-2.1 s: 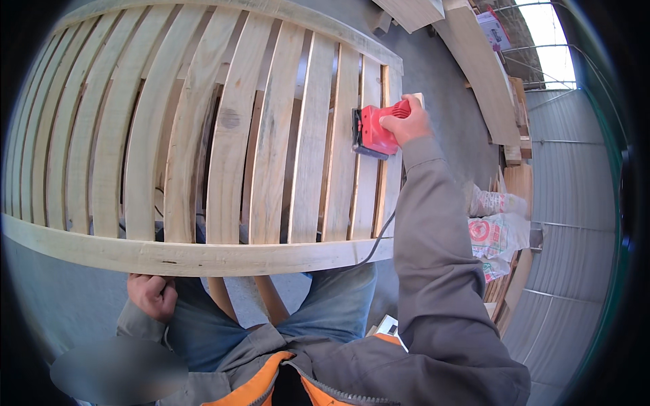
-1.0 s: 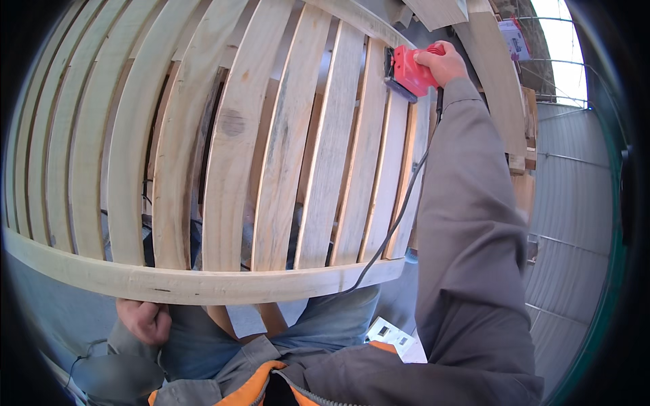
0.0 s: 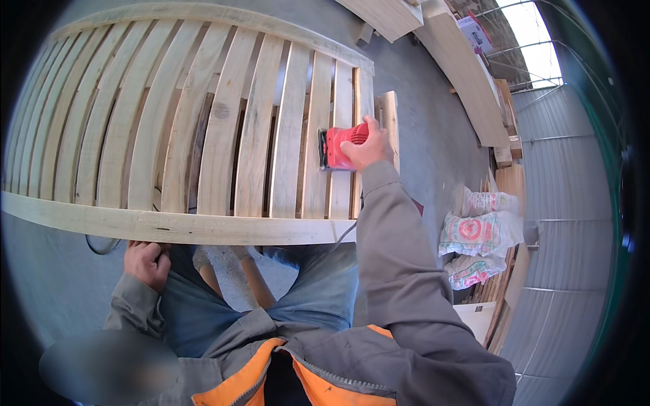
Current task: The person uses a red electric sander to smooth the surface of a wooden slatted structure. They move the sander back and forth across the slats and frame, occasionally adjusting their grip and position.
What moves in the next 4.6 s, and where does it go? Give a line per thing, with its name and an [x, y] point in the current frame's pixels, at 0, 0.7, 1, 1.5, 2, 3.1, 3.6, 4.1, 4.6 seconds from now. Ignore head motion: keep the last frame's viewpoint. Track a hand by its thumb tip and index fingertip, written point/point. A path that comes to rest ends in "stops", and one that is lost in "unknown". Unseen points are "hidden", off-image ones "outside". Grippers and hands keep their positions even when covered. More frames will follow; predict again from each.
red electric sander: [340, 146] [343, 193] [345, 167] [348, 124] [350, 84] [336, 142] [331, 186] hidden hidden
left hand: [163, 255]/[165, 249] [164, 254]/[166, 247] [163, 256]/[165, 250] [161, 259]/[166, 248] [158, 262]/[167, 246] [163, 254]/[164, 246] [181, 271]/[180, 260] [366, 213]/[379, 188] [378, 143]/[381, 130]
right hand: [346, 143]/[366, 118] [348, 190]/[370, 163] [352, 162]/[372, 137] [353, 114]/[371, 94] [351, 72]/[368, 60] [342, 134]/[362, 113] [335, 177]/[359, 154] [326, 171]/[344, 148] [335, 118]/[341, 105]

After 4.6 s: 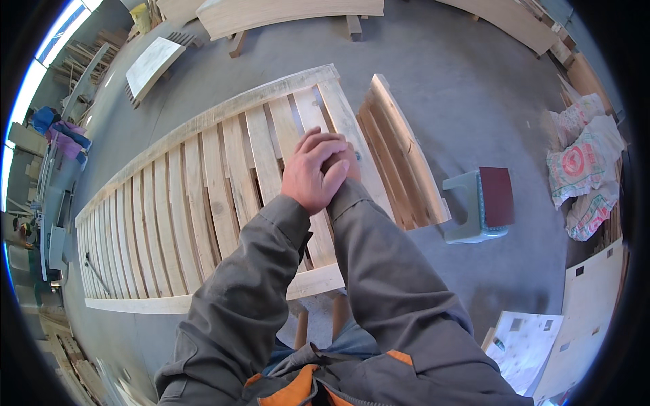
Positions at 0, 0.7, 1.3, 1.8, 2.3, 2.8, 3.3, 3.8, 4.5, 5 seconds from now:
red electric sander: hidden hidden [300, 106] [319, 130] hidden hidden hidden hidden hidden hidden
left hand: [340, 164]/[341, 146] [308, 96]/[313, 90] [306, 64]/[308, 62] [323, 85]/[325, 81] [340, 136]/[342, 127] [358, 193]/[360, 180] [366, 234]/[367, 215] [357, 219]/[360, 197] [339, 156]/[341, 139] [328, 114]/[330, 105]
right hand: [305, 157]/[308, 138] [285, 104]/[288, 94] [289, 77]/[291, 64] [306, 97]/[307, 85] [319, 132]/[317, 120] [329, 176]/[329, 163] [334, 211]/[337, 196] [330, 203]/[332, 187] [316, 152]/[319, 140] [308, 110]/[310, 105]

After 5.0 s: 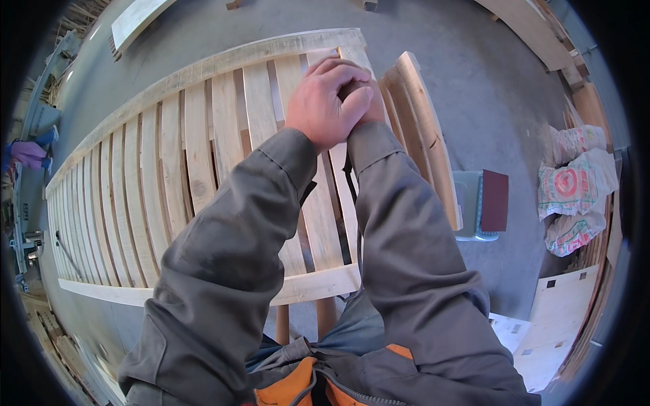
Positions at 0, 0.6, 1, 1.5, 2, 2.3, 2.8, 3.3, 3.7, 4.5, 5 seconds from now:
red electric sander: hidden [328, 96] [319, 71] [329, 98] hidden hidden hidden hidden hidden [320, 113] [319, 81]
left hand: [364, 91]/[365, 79] [349, 44]/[350, 40] [339, 17]/[340, 18] [349, 46]/[348, 42] [372, 133]/[372, 119] [383, 196]/[386, 175] [387, 257]/[392, 230] [389, 214]/[399, 192] [362, 146]/[377, 128] [349, 60]/[360, 51] [342, 32]/[348, 30]
right hand: [323, 78]/[325, 72] [314, 54]/[317, 45] [312, 36]/[314, 21] [319, 58]/[321, 45] [332, 116]/[334, 105] [341, 165]/[345, 149] [340, 213]/[349, 193] [350, 172]/[353, 162] [329, 122]/[336, 113] [325, 61]/[333, 55] [312, 46]/[326, 30]

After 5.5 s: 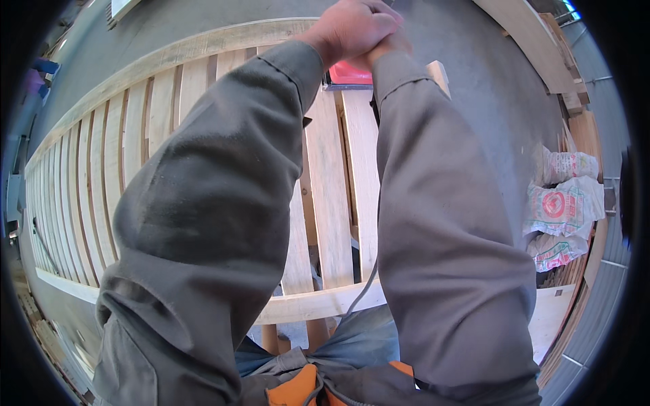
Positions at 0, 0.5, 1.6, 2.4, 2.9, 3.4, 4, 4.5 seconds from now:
red electric sander: [349, 72] [351, 136] hidden hidden [359, 156] [353, 87] [349, 63] [354, 112]
left hand: [383, 23]/[393, 20] [403, 92]/[412, 89] [413, 253]/[426, 236] [413, 211]/[424, 191] [404, 109]/[412, 98] [392, 43]/[395, 39] [386, 12]/[390, 10] [394, 61]/[401, 57]
right hand: [344, 44]/[363, 22] [346, 86]/[361, 66] [363, 190]/[375, 170] [357, 165]/[366, 141] [355, 103]/[361, 80] [346, 42]/[353, 19] [346, 32]/[355, 10] [354, 74]/[363, 49]

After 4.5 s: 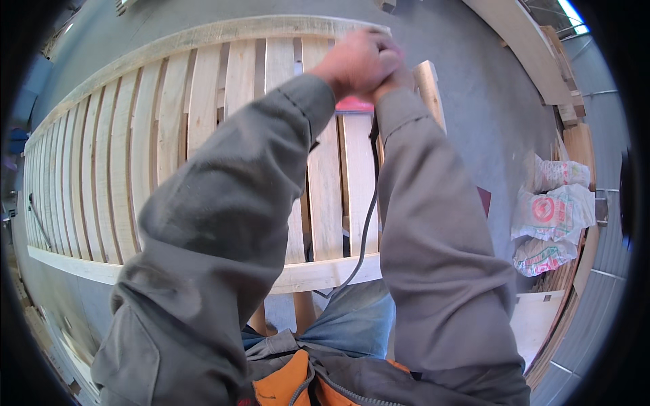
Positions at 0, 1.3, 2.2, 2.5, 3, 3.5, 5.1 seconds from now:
red electric sander: [354, 103] hidden [351, 142] [349, 98] [350, 59] [363, 98] hidden
left hand: [392, 58]/[398, 55] [397, 233]/[412, 216] [394, 94]/[403, 88] [390, 49]/[397, 48] [384, 14]/[386, 17] [403, 52]/[409, 50] [386, 186]/[400, 168]
right hand: [357, 71]/[367, 49] [354, 195]/[370, 178] [352, 85]/[362, 75] [344, 51]/[353, 38] [345, 30]/[360, 17] [362, 68]/[370, 49] [362, 147]/[358, 139]

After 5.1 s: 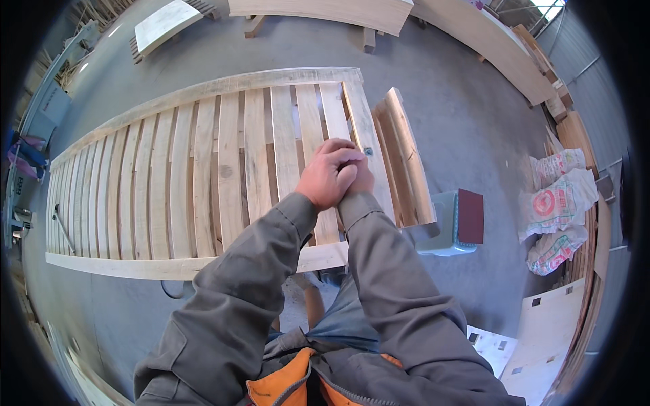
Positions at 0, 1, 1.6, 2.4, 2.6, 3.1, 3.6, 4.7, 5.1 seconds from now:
red electric sander: hidden [309, 114] [286, 103] [313, 176] hidden hidden hidden [278, 119] [282, 104]
left hand: [348, 171]/[358, 160] [321, 72]/[328, 69] [299, 61]/[308, 60] [329, 135]/[339, 129] [332, 160]/[342, 151] [355, 210]/[366, 199] [310, 213]/[319, 197] [286, 77]/[295, 73] [292, 64]/[299, 62]
right hand: [338, 160]/[336, 156] [308, 95]/[313, 83] [283, 81]/[290, 70] [339, 126]/[325, 123] [342, 146]/[323, 144] [336, 194]/[333, 190] [291, 191]/[290, 186] [274, 97]/[281, 80] [273, 79]/[279, 65]

